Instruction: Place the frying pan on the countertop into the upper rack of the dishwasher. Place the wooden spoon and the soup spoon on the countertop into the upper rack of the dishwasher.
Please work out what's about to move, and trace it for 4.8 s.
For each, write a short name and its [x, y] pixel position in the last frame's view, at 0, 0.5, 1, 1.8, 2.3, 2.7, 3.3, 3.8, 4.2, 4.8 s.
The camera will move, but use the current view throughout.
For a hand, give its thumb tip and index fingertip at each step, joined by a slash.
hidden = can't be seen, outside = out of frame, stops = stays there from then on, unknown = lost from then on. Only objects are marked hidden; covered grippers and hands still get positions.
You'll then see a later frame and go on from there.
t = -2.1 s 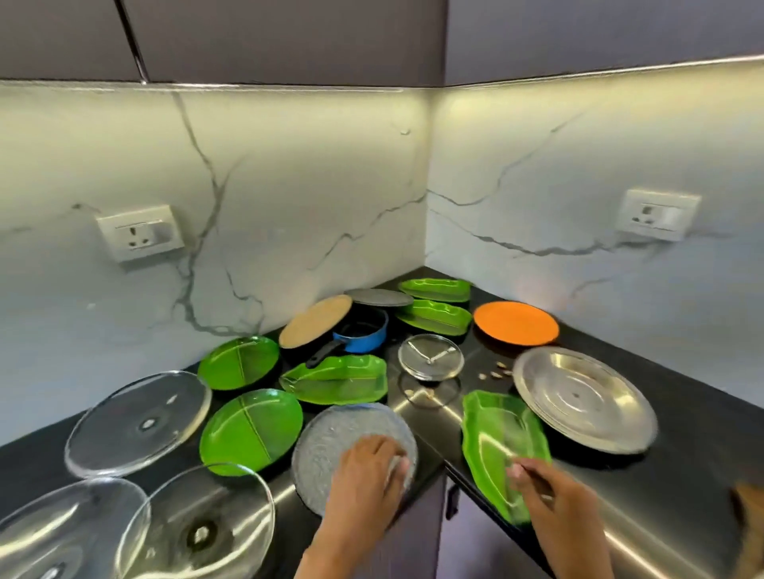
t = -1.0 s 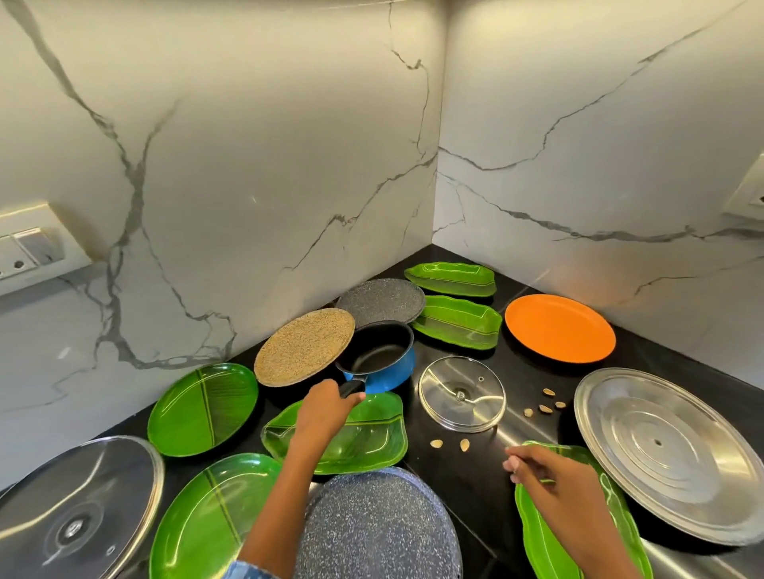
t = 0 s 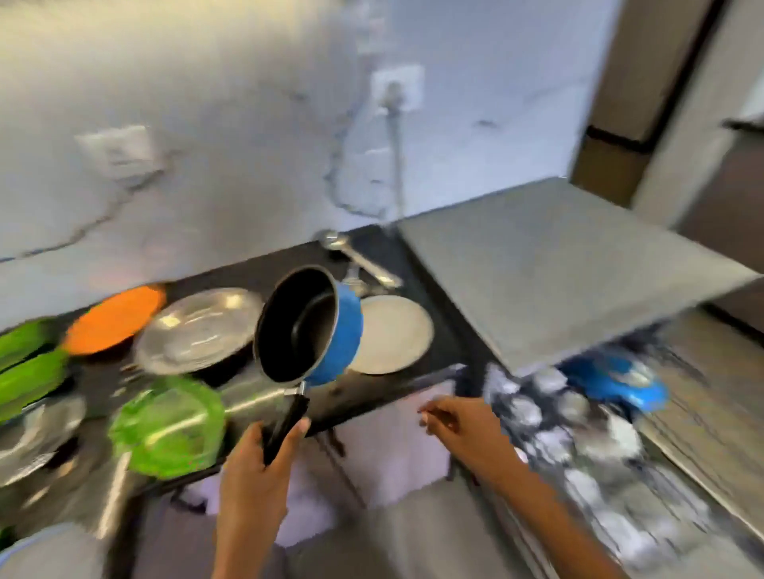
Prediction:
blue saucepan with black handle: [308, 327] outside outside [710, 442] [693, 446] stops
wooden spoon: [327, 326] [327, 326] [327, 326] [327, 326] [327, 326] [327, 326] [327, 326] [327, 326] [316, 330] [398, 283]
left hand: [302, 421]/[285, 448] [686, 417]/[682, 420] [651, 452]/[636, 458] [610, 462]/[588, 467] [607, 463]/[595, 476] [611, 460]/[614, 461] [395, 475]/[397, 475] [328, 316]/[323, 320] [315, 316]/[312, 318] [407, 286]/[401, 280]
right hand: [422, 417]/[415, 418] outside/[725, 480] [723, 458]/outside [685, 474]/[728, 450] [667, 485]/[715, 464] [661, 466]/[660, 465] [473, 404]/[471, 404] [393, 320]/[390, 316] [401, 309]/[400, 305] [523, 335]/[518, 329]

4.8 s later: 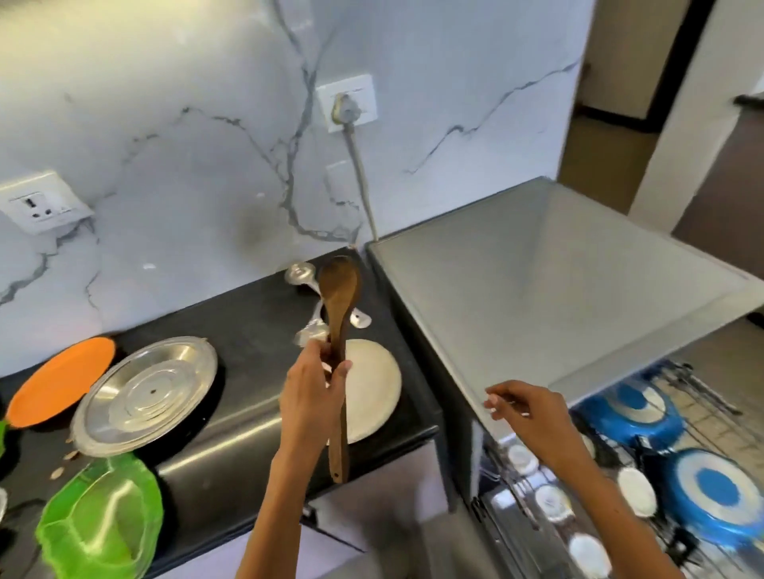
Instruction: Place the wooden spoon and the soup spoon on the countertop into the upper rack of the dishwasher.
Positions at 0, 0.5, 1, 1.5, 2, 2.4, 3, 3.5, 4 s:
wooden spoon: [338, 352] outside outside outside outside outside [704, 375] [683, 378] [676, 377]
left hand: [347, 357]/[337, 353] outside [735, 460]/[754, 444] [676, 403]/[684, 392] [700, 408]/[714, 402] [680, 413]/[712, 401] [664, 444]/[702, 419] [665, 447]/[698, 417] [672, 445]/[706, 410]
right hand: [494, 403]/[487, 398] outside outside outside outside outside [729, 379]/[729, 365] [700, 377]/[700, 376] [692, 383]/[690, 376]

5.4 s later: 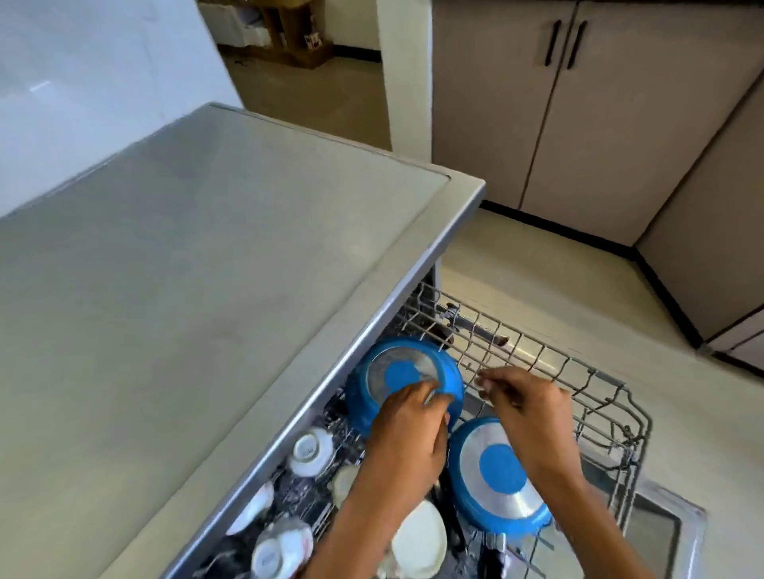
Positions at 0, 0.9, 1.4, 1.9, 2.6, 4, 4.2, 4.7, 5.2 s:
short steel soup spoon: hidden outside outside hidden outside [461, 306] [456, 313] [465, 319] [466, 335]
left hand: [441, 409]/[454, 389] outside outside unknown
right hand: [488, 387]/[477, 375] outside outside outside outside/[582, 565] [465, 322]/[479, 317] [460, 329]/[471, 323] [478, 329]/[485, 319] [500, 340]/[495, 339]

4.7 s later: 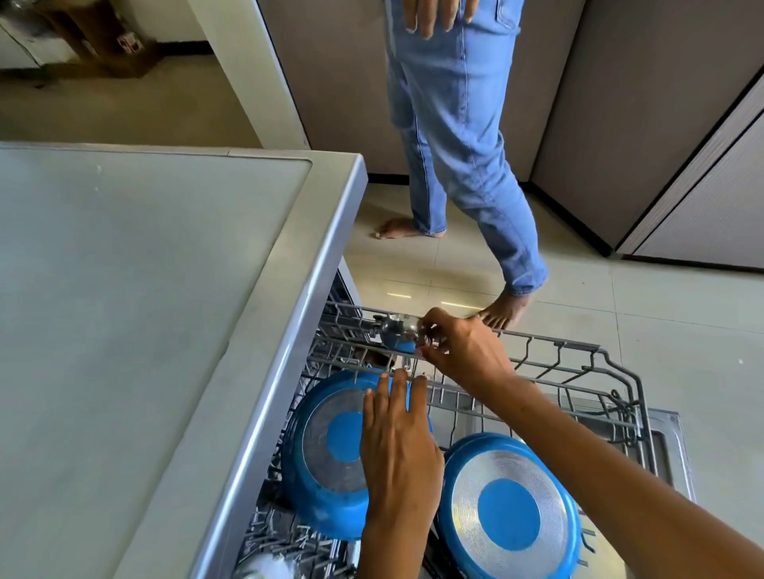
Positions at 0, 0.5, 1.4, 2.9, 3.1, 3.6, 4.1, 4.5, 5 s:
short steel soup spoon: [400, 333] [406, 350] stops
long steel ladle: hidden hidden hidden hidden hidden hidden outside [630, 399] [548, 355]
right hand: [419, 338]/[422, 322] [449, 345]/[442, 346] unknown

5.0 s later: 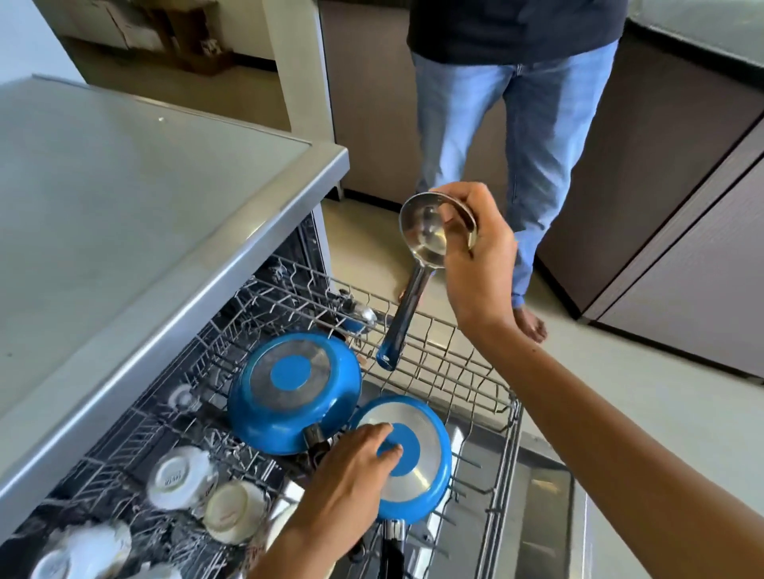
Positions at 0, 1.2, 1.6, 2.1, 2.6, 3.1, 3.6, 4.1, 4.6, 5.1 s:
long steel ladle: [415, 281] [387, 304] [397, 332] [386, 337] [387, 336] [384, 335] [390, 343] stops
upper dishwasher rack: [304, 448] [304, 448] [304, 448] [304, 448] [304, 448] [304, 448] [304, 448] [304, 448] [291, 459] [239, 430]
left hand: [365, 516]/[395, 473] [369, 495]/[395, 466] [372, 496]/[397, 460] [376, 500]/[399, 464] [379, 500]/[400, 465] [378, 504]/[398, 465] [366, 500]/[377, 469] outside outside outside
right hand: [455, 224]/[436, 195] [399, 282]/[386, 265] [414, 311]/[410, 299] [399, 320]/[399, 307] [389, 323]/[390, 308] [381, 321]/[383, 308] [443, 424]/[433, 412] outside outside outside/[352, 557]

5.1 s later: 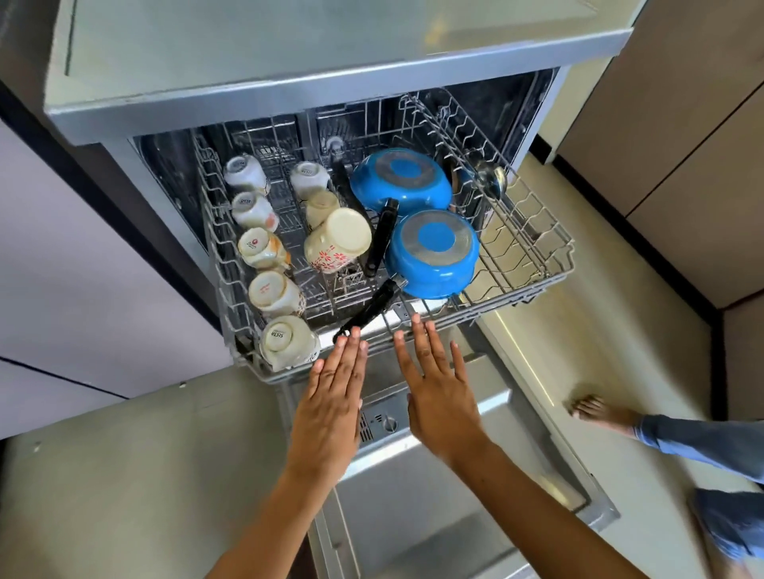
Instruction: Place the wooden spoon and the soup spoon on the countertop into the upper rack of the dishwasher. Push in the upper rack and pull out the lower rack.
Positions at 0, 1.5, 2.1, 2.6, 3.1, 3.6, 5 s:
upper dishwasher rack: [370, 239] [345, 172] [333, 185] [333, 185] [333, 185] [333, 185] hidden
lower dishwasher rack: hidden [338, 269] [338, 269] [346, 281] [372, 322] [398, 383] hidden
left hand: [352, 409]/[358, 339] [299, 255]/[303, 200] [320, 312]/[306, 285] [325, 351]/[316, 331] [348, 427]/[345, 399] outside/[373, 536] unknown
right hand: [415, 407]/[403, 333] [360, 252]/[340, 195] [361, 292]/[350, 262] [367, 308]/[358, 300] [405, 381]/[391, 373] [449, 492]/[431, 471] unknown

